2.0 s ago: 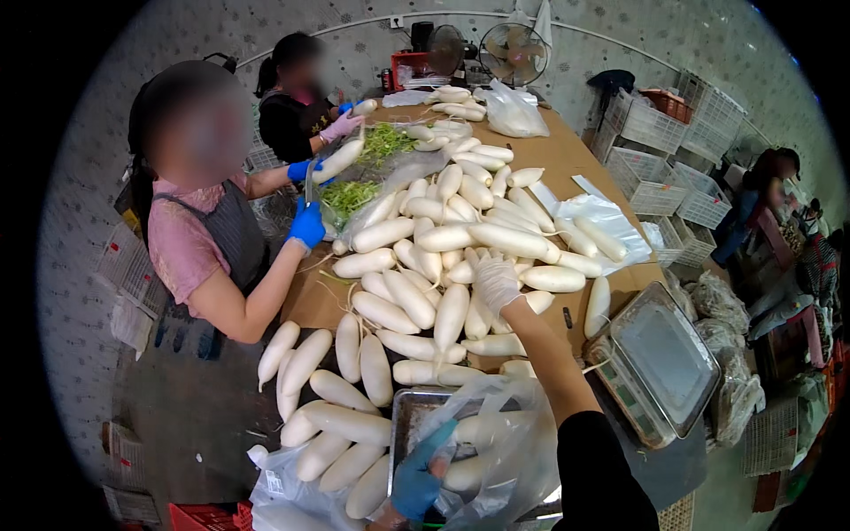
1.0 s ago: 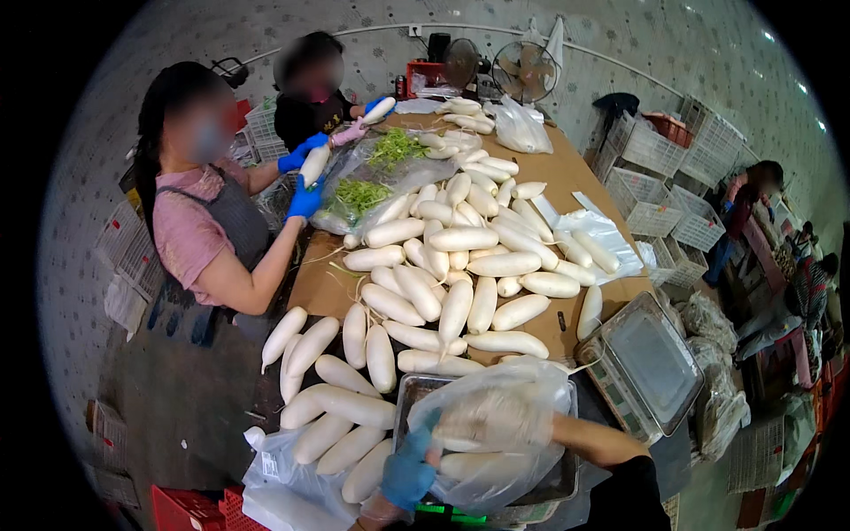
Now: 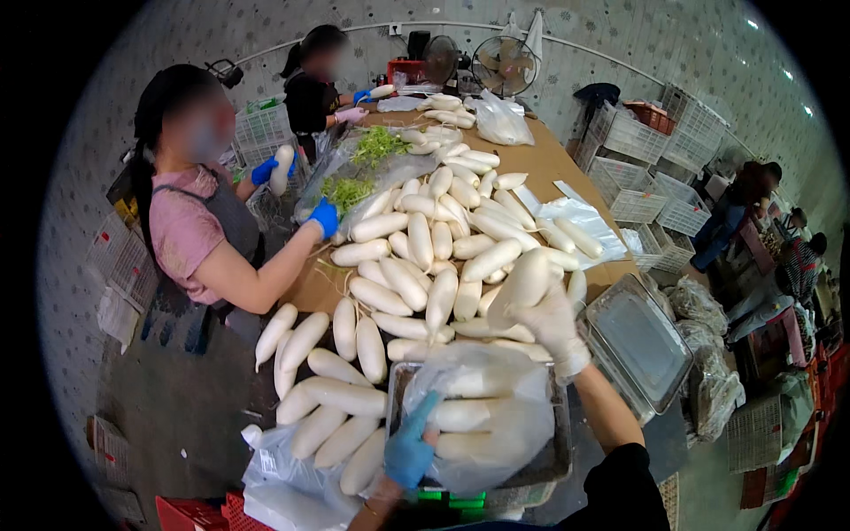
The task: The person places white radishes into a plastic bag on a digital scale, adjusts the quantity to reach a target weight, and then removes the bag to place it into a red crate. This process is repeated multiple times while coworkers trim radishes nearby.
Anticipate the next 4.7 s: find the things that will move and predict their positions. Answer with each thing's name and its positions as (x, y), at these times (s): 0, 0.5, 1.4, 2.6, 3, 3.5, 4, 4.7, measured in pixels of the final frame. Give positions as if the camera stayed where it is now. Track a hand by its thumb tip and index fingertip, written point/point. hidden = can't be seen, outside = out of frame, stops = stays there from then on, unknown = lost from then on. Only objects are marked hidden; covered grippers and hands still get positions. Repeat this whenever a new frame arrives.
translucent plastic bag: (481, 414) (494, 418) (467, 418) (463, 412) (460, 417) (472, 417) (483, 433) (481, 430)
white radish: (522, 285) (458, 420) (468, 398) (461, 385) (473, 405) (464, 422) hidden hidden
left hand: (434, 428)/(433, 397) (404, 433)/(411, 398) (364, 406)/(353, 369) (389, 386)/(392, 371) (367, 426)/(376, 404) (381, 452)/(387, 428) (398, 444)/(406, 419) (413, 424)/(415, 405)
right hand: (508, 308)/(518, 277) (461, 420)/(451, 380) (587, 413)/(580, 396) (493, 356)/(492, 341) (509, 424)/(502, 393) (459, 441)/(439, 410) (576, 405)/(591, 357) (577, 416)/(573, 390)

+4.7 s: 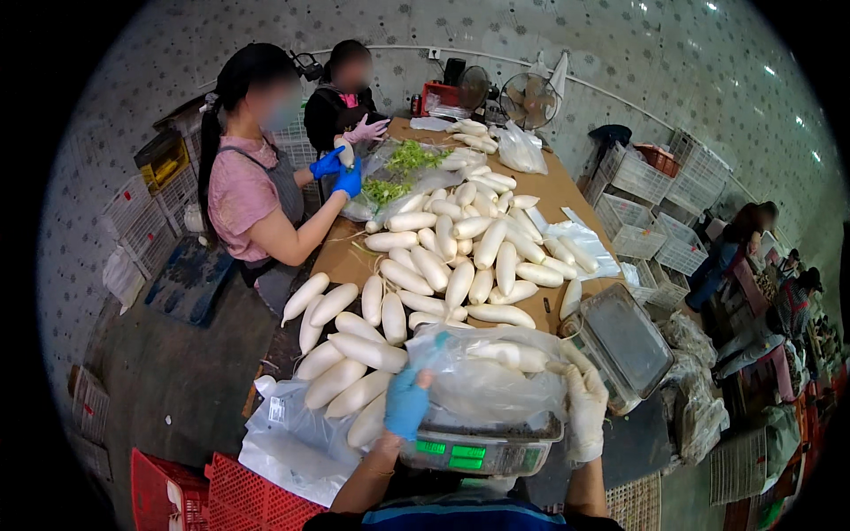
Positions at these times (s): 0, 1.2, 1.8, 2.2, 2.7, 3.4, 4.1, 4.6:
translucent plastic bag: (489, 378) (489, 365) (494, 357) (497, 382) (511, 386) (500, 395) (483, 390) (488, 385)
left hand: (430, 373)/(433, 358) (378, 364)/(364, 324) (440, 326)/(442, 321) (436, 367)/(429, 351) (468, 323)/(500, 334) (495, 325)/(527, 369) (452, 348)/(459, 368) (453, 296)/(471, 300)
right hand: (570, 366)/(567, 348) (624, 396)/(634, 373) (592, 344)/(581, 349) (562, 375)/(580, 337) (613, 337)/(589, 325) (553, 344)/(532, 339) (548, 382)/(534, 375) (513, 438)/(511, 431)

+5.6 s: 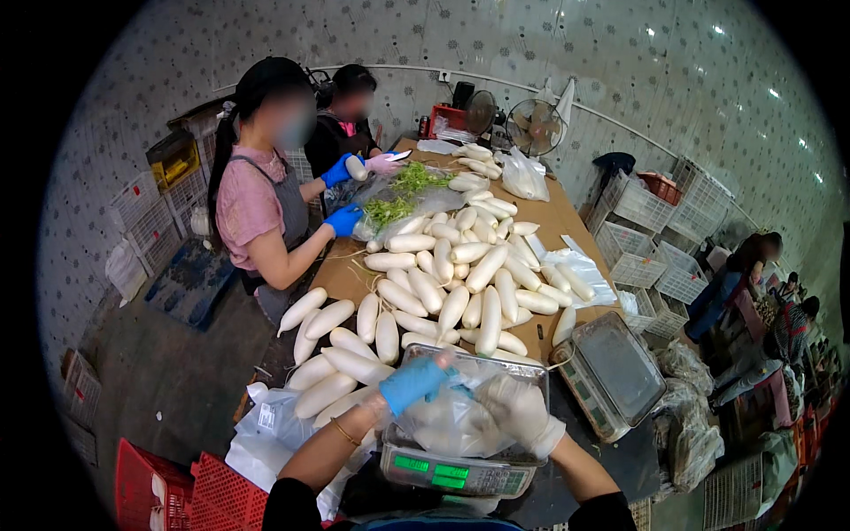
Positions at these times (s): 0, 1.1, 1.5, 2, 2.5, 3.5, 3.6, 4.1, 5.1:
translucent plastic bag: (454, 414) (467, 403) (465, 410) (471, 408) (368, 510) outside stops
left hand: (447, 351)/(455, 381) (476, 422)/(485, 370) (476, 410)/(474, 371) (468, 377)/(462, 380) (338, 502)/(344, 501) outside outside (383, 499)/(411, 491) (297, 478)/(285, 461)
right hand: (477, 405)/(476, 397) (483, 426)/(482, 432) (512, 409)/(500, 418) (481, 452)/(479, 423) (422, 525)/(408, 523) outside outside outside (367, 505)/(364, 486)

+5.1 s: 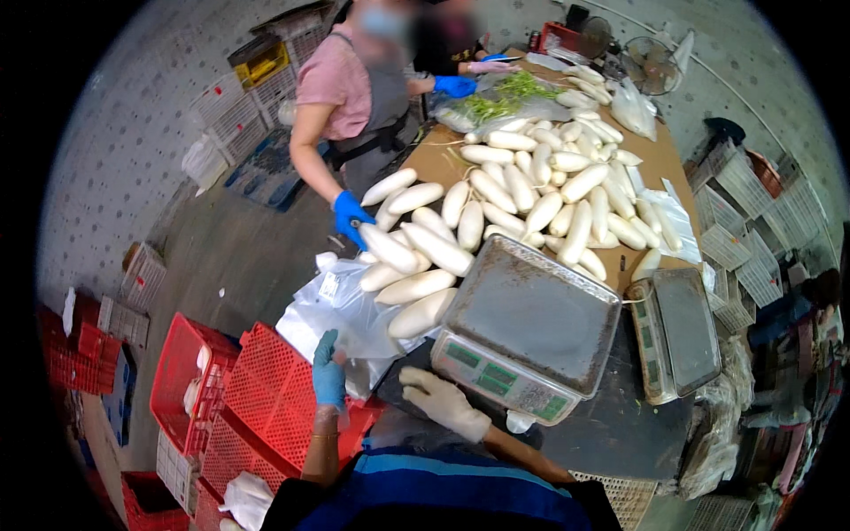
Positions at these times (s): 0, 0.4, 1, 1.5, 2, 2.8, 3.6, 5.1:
translucent plastic bag: (343, 316) (344, 317) (363, 321) (359, 321) (370, 297) (443, 301) (497, 307) (463, 292)
left hand: (343, 352)/(337, 333) (340, 349)/(339, 336) (339, 302)/(338, 287) (351, 318)/(335, 299) (398, 330)/(365, 288) (396, 322)/(377, 286) (412, 311)/(422, 330) (399, 329)/(395, 335)
right hand: (404, 391)/(409, 372) (376, 354)/(376, 344) (388, 347)/(391, 348) (391, 332)/(390, 331) (375, 341)/(385, 333) (477, 322)/(482, 305) (496, 355)/(501, 341) (481, 340)/(496, 311)

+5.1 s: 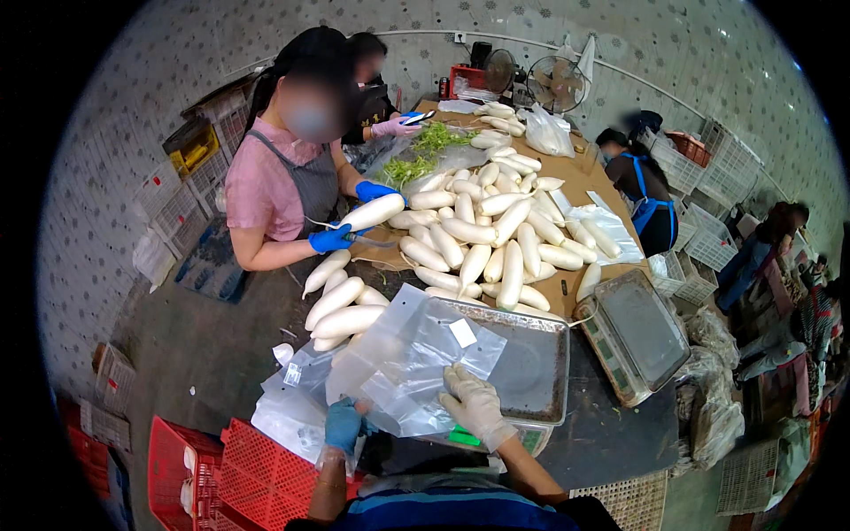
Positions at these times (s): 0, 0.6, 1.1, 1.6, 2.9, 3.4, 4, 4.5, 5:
translucent plastic bag: (414, 358) (423, 350) (418, 357) (438, 363) (482, 376) (488, 378) (489, 379) (492, 368) (479, 357)
white radish: (529, 248) (529, 248) (529, 248) (529, 248) (529, 248) (529, 248) (509, 243) (550, 265) (476, 359)
left hand: (365, 405)/(363, 410) (377, 392)/(383, 394) (369, 385)/(369, 395) (429, 387)/(429, 402) (426, 376)/(444, 358) (429, 389)/(444, 372) (423, 398)/(436, 383) (438, 371)/(456, 347) (421, 373)/(434, 347)
right hand: (443, 399)/(450, 369) (416, 456)/(398, 439) (437, 401)/(434, 387) (441, 394)/(442, 392) (486, 388)/(482, 377) (524, 265)/(524, 252) (515, 239)/(512, 230) (522, 289)/(533, 236) (463, 365)/(460, 344)

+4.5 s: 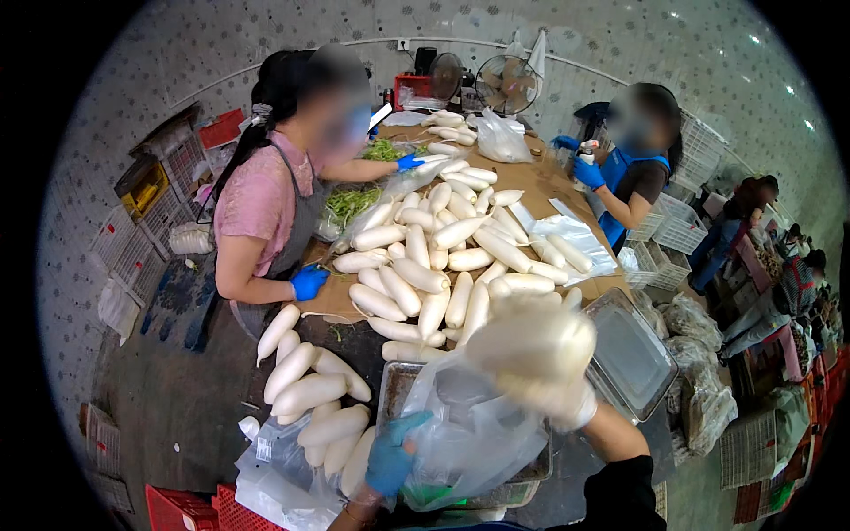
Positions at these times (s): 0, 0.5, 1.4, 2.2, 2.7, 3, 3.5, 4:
translucent plastic bag: (467, 431) (453, 418) (453, 427) stops
white radish: (525, 341) (448, 426) (447, 438) stops
left hand: (410, 442)/(426, 415) (393, 442)/(402, 414) (394, 453)/(398, 429) (396, 449)/(393, 428) (389, 454)/(395, 430) (395, 450)/(398, 429) (395, 455)/(393, 435) (387, 460)/(389, 438)
right hand: (493, 384)/(502, 308) (436, 435)/(430, 412) (454, 340)/(456, 327) (455, 342)/(455, 334) (455, 342)/(454, 334) (458, 339)/(456, 324) (518, 285)/(514, 274) (518, 284)/(516, 278)

